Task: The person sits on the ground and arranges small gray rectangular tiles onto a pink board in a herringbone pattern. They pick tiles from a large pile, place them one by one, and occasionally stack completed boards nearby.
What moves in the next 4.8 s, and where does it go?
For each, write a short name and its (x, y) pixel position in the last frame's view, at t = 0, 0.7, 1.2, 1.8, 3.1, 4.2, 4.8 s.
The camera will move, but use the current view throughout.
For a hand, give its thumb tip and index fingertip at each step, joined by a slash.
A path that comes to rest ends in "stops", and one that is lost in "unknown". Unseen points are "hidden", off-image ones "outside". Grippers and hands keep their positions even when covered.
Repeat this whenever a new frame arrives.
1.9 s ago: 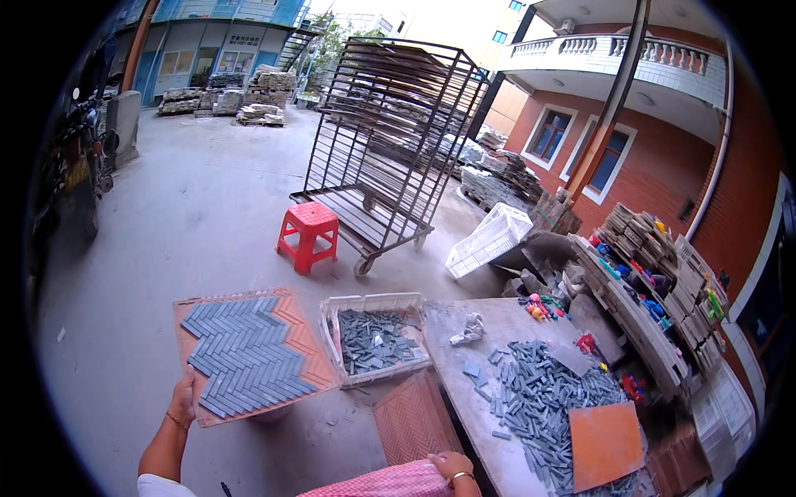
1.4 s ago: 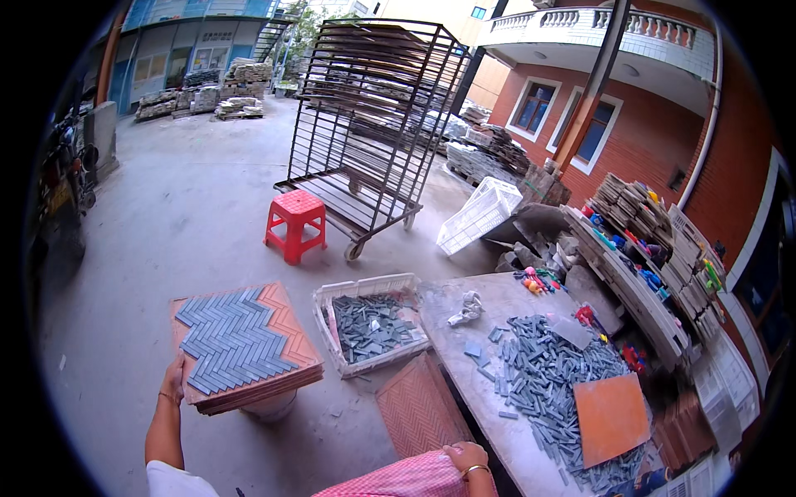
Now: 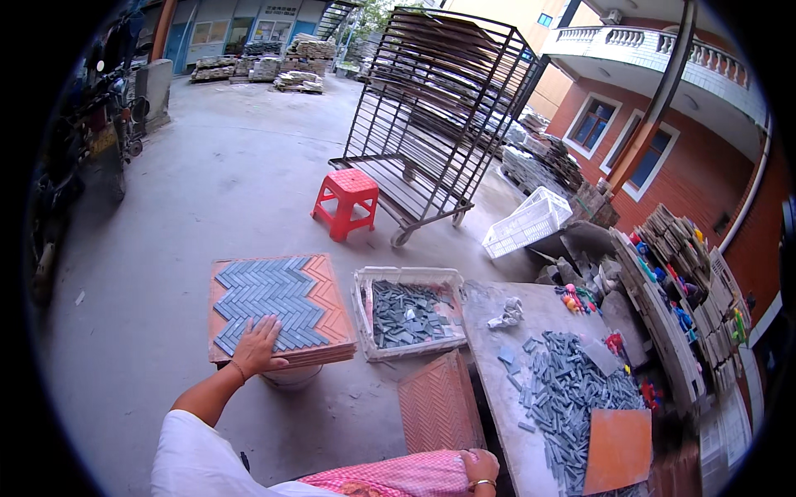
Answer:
small gray rectangular tile: (296, 276) (296, 276) (296, 276) (296, 275) (384, 356) hidden hidden
left hand: (287, 365)/(276, 322) (284, 354)/(274, 315) (280, 279)/(283, 278) (281, 275)/(284, 274) (361, 359)/(369, 357) (280, 267)/(282, 262) (282, 275)/(285, 272)

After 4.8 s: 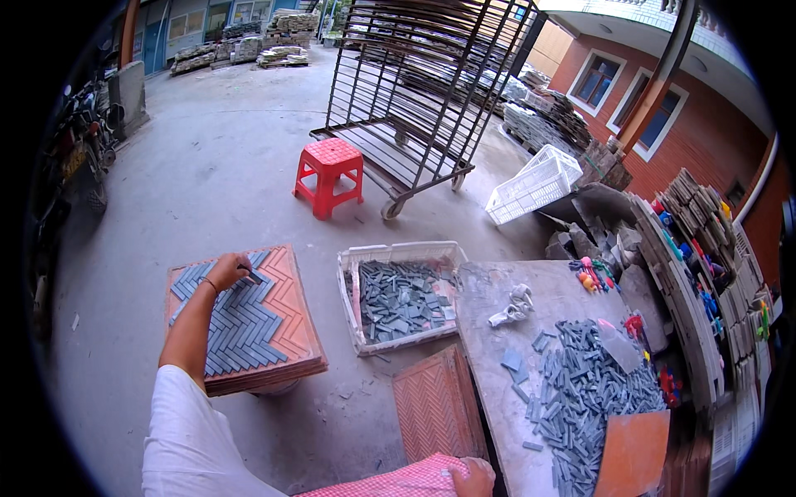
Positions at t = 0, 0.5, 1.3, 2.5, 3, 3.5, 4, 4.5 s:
orange-pink herringbone template board: (634, 454) (634, 454) (634, 454) (634, 454) (634, 454) (620, 444) (631, 448) (663, 448)
left hand: (245, 275)/(248, 271) (243, 271)/(247, 266) (270, 298)/(255, 274) (201, 346)/(187, 327) (323, 365)/(321, 344) (330, 415)/(346, 393) (370, 437)/(376, 427) (539, 413)/(543, 431)
right hand: (452, 470)/(463, 463) (452, 471)/(464, 463) (454, 470)/(461, 465) (456, 468)/(465, 459) (567, 496)/(562, 491) (583, 471)/(576, 478) (610, 472)/(606, 474) outside

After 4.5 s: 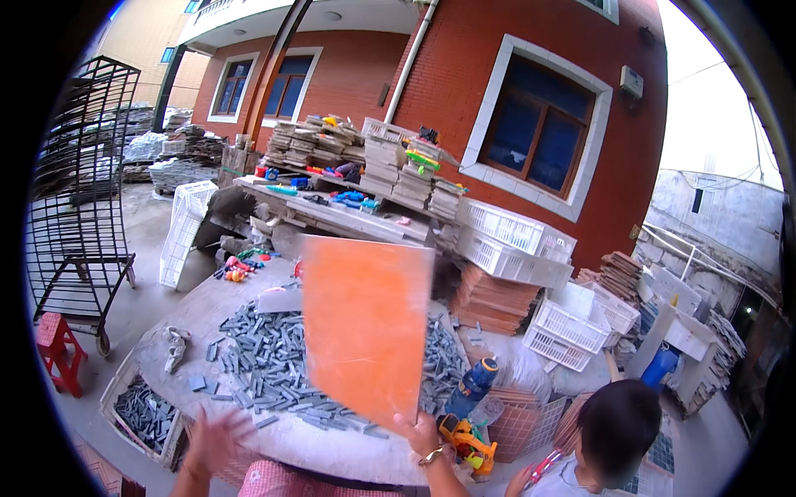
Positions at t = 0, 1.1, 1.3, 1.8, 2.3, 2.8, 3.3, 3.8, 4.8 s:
orange-pink herringbone template board: (366, 329) (308, 444) (307, 449) (322, 460) (315, 489) (321, 479) (320, 450) stops
left hand: (197, 403)/(241, 409) (238, 457)/(252, 450) (261, 493)/(265, 479) (220, 431)/(251, 428) (252, 492)/(261, 484) (271, 482)/(271, 470) (294, 383)/(280, 350) (312, 359)/(306, 339) (335, 372)/(334, 359)
right hand: (396, 416)/(395, 407) (403, 475)/(401, 462) (397, 489)/(394, 477) outside/(402, 490) outside outside (351, 425)/(369, 403) stops

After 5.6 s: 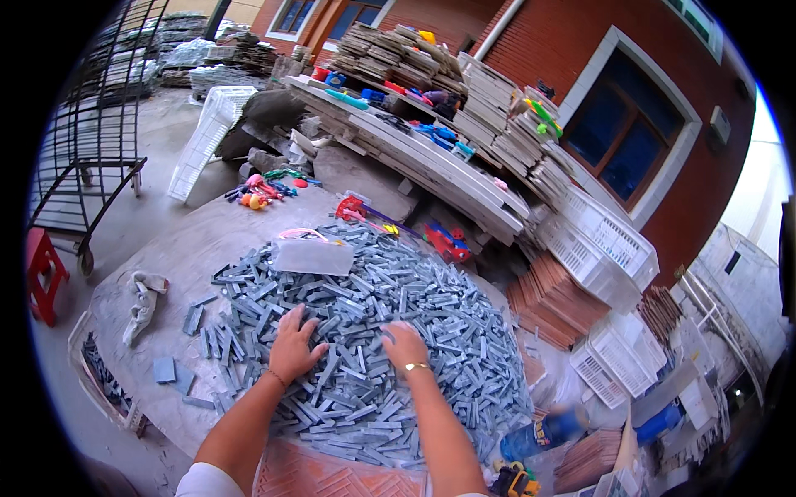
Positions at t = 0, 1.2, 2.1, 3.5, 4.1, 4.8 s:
bunch of small gray tiles: hidden hidden hidden (352, 399) (348, 472) (343, 491)
left hand: (327, 347)/(316, 322) (330, 349)/(319, 328) (329, 348)/(318, 327) (350, 389)/(338, 363) (344, 460)/(344, 442) (344, 460)/(342, 436)
right hand: (382, 340)/(381, 329) (352, 329)/(359, 306) (382, 356)/(379, 335) (362, 376)/(365, 363) (344, 462)/(357, 437) (348, 445)/(360, 423)

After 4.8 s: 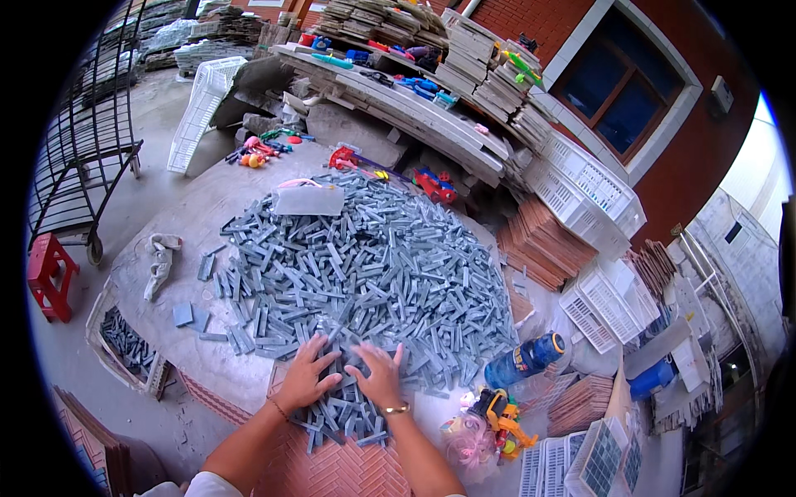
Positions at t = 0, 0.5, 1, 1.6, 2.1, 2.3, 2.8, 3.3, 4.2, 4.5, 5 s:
bunch of small gray tiles: (341, 410) (335, 434) (330, 443) (324, 447) (326, 437) (326, 437) (326, 437) (330, 444) (331, 447) stops
left hand: (342, 381)/(340, 360) (325, 459)/(328, 446) (298, 445)/(296, 427) (302, 447)/(299, 427) (293, 472)/(310, 466) (303, 483)/(313, 479) (114, 348)/(118, 333) (302, 491)/(297, 459) (302, 457)/(304, 431) (271, 477)/(272, 457) outside
right hand: (345, 368)/(356, 348) (331, 456)/(331, 438) (342, 350)/(342, 337) (335, 371)/(341, 367) (324, 453)/(323, 454) (322, 466)/(318, 462) (369, 468)/(376, 451) outside/(309, 494) (322, 464)/(319, 437) (374, 475)/(377, 459) outside/(365, 495)

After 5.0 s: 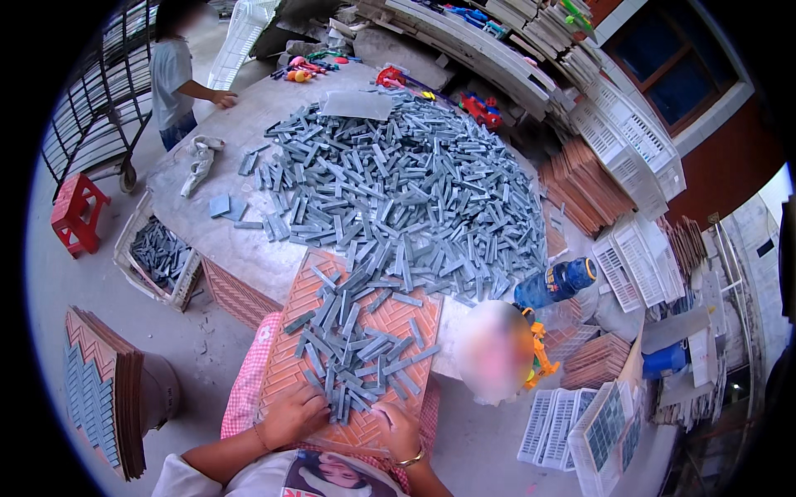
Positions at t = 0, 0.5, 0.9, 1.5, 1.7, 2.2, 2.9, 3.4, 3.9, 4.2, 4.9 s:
bunch of small gray tiles: (348, 352) (357, 348) (353, 346) (352, 338) (354, 333) (359, 324) stops
small gray rectangular tile: hidden hidden hidden hidden hidden hidden hidden hidden hidden (397, 403) (376, 399)
left hand: (325, 416)/(325, 408) (335, 329)/(325, 313) (315, 305)/(319, 292) (308, 397)/(311, 384) (322, 400)/(326, 386) (322, 387)/(329, 384) (172, 281)/(183, 272) (321, 407)/(326, 391) (314, 371)/(322, 344) (321, 400)/(319, 388) (294, 416)/(296, 400)
right hand: (375, 411)/(377, 406) (369, 406)/(372, 397) (341, 358)/(334, 334) (384, 389)/(386, 378) (365, 349)/(369, 343) (326, 391)/(335, 386) (355, 390)/(359, 374) (346, 425)/(343, 405) (403, 352)/(412, 333) (388, 395)/(392, 391) (385, 408)/(391, 393)

